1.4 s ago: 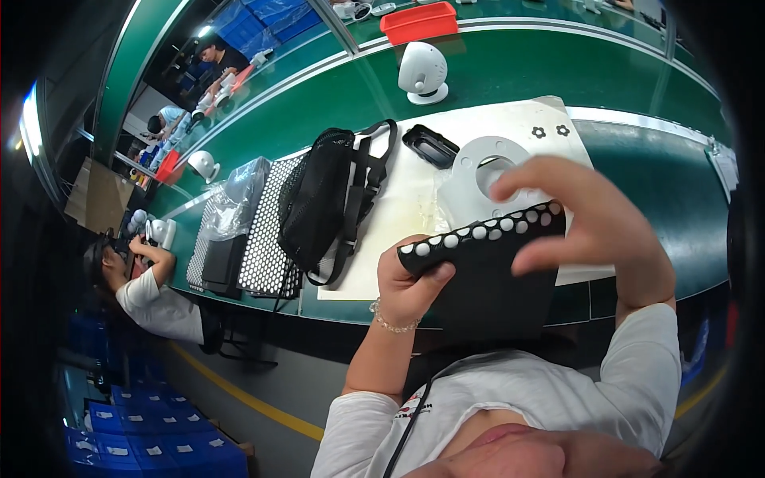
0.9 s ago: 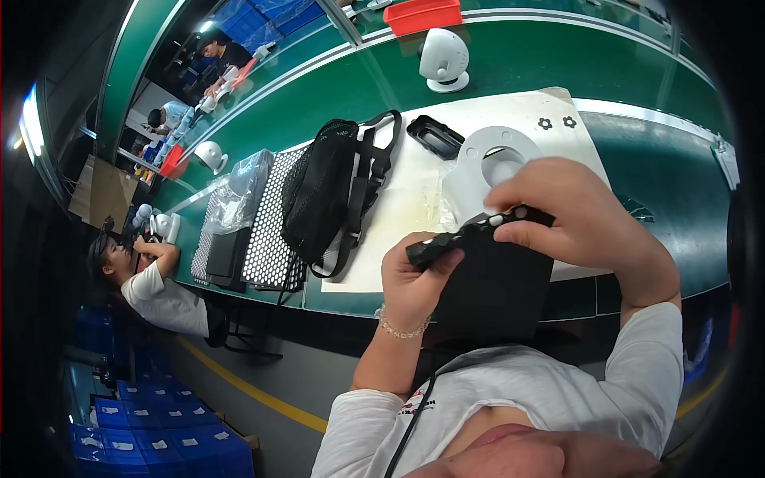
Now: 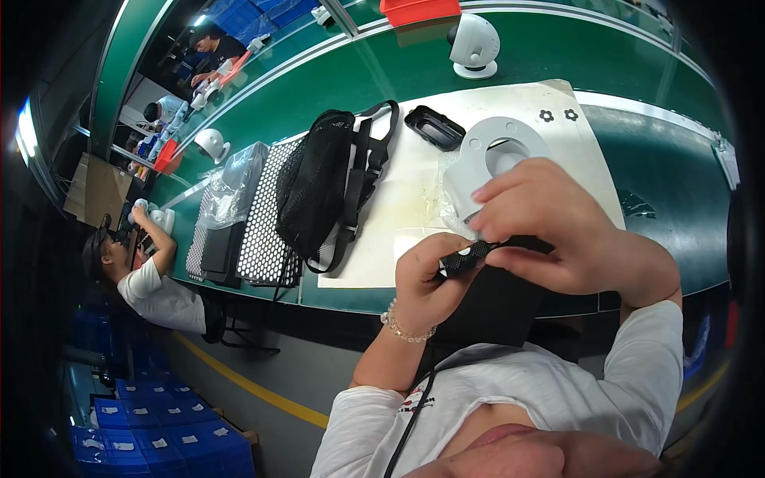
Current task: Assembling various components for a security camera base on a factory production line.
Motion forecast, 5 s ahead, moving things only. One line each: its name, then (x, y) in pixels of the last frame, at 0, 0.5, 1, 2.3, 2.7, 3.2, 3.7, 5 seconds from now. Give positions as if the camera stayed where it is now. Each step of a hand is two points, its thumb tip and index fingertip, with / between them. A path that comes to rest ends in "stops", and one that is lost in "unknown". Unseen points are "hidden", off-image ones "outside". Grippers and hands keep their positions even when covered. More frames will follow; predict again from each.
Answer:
black sheet of adhesive pads with white dots: (493, 293) (490, 317) (508, 289) (510, 294) (512, 295) (508, 300) (512, 288) (517, 280)
small round black foot pad: hidden hidden (507, 98) (479, 153) stops
small round black foot pad: hidden hidden (500, 59) (459, 122) (483, 125) (514, 131) stops
small round black foot pad: hidden hidden (515, 126) hidden (509, 205) stops
left hand: (477, 261)/(472, 248) (485, 275)/(487, 254) (495, 268)/(497, 252) (496, 270)/(497, 254) (498, 267)/(491, 254) (495, 259)/(491, 247) (490, 259)/(485, 246) (494, 256)/(484, 242)
right hand: (505, 254)/(499, 239) (500, 290)/(469, 275) (525, 117)/(509, 59) (506, 156)/(475, 123) (527, 201)/(530, 197) (513, 260)/(509, 224) (534, 215)/(538, 210) (559, 188)/(555, 183)

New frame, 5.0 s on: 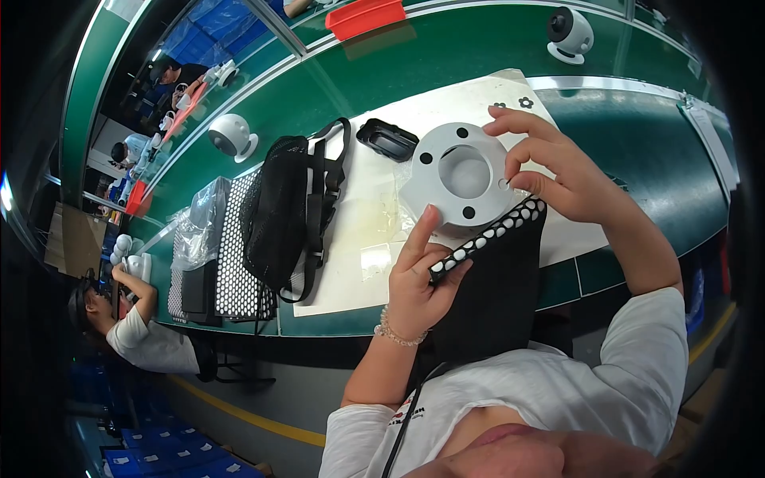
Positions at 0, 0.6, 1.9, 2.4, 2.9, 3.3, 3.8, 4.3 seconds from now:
black sheet of adhesive pads with white dots: (490, 282) (488, 282) (492, 282) (498, 279) (505, 295) (473, 274) (466, 270) (461, 272)
white security camera with round base: (570, 35) (570, 35) (570, 35) (607, 24) (478, 132) (441, 178) stops
left hand: (463, 262)/(450, 250) (462, 263)/(448, 254) (454, 287)/(441, 274) (464, 284)/(456, 269) (472, 282)/(471, 266) (429, 268)/(417, 252) (425, 262)/(403, 252) (419, 258)/(399, 255)
right hand: (519, 182)/(514, 178) (526, 194)/(516, 183) (580, 67)/(585, 63) (602, 59)/(604, 51) (499, 70)/(489, 66) (494, 191)/(480, 144) (495, 216)/(489, 197) (501, 203)/(496, 187)

